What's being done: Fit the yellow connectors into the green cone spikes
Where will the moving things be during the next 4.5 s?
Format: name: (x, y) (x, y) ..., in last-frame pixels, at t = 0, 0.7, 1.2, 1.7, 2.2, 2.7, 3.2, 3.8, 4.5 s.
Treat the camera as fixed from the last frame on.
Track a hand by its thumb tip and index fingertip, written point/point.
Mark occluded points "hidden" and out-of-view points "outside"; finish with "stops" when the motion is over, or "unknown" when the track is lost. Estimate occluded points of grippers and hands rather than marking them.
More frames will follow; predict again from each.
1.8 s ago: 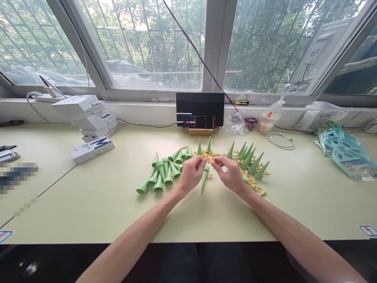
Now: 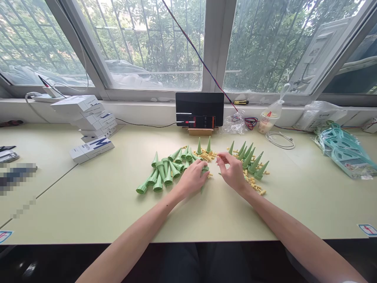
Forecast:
green cone spike: (204, 176) (201, 171) (199, 169) (199, 169) (200, 169) (201, 170) stops
small yellow connector: (216, 160) (216, 159) (211, 161) (209, 163) stops
left hand: (208, 171)/(209, 168) (205, 166)/(207, 165) (203, 158)/(201, 158) (203, 159)/(202, 158) (204, 159)/(203, 158) (205, 160)/(204, 159) stops
right hand: (218, 158)/(216, 158) (217, 158)/(216, 159) (214, 162)/(213, 163) (212, 165)/(212, 166) (211, 166)/(210, 165) (210, 166)/(210, 166) (210, 166)/(210, 166) (209, 167)/(209, 167) (210, 166)/(209, 170)

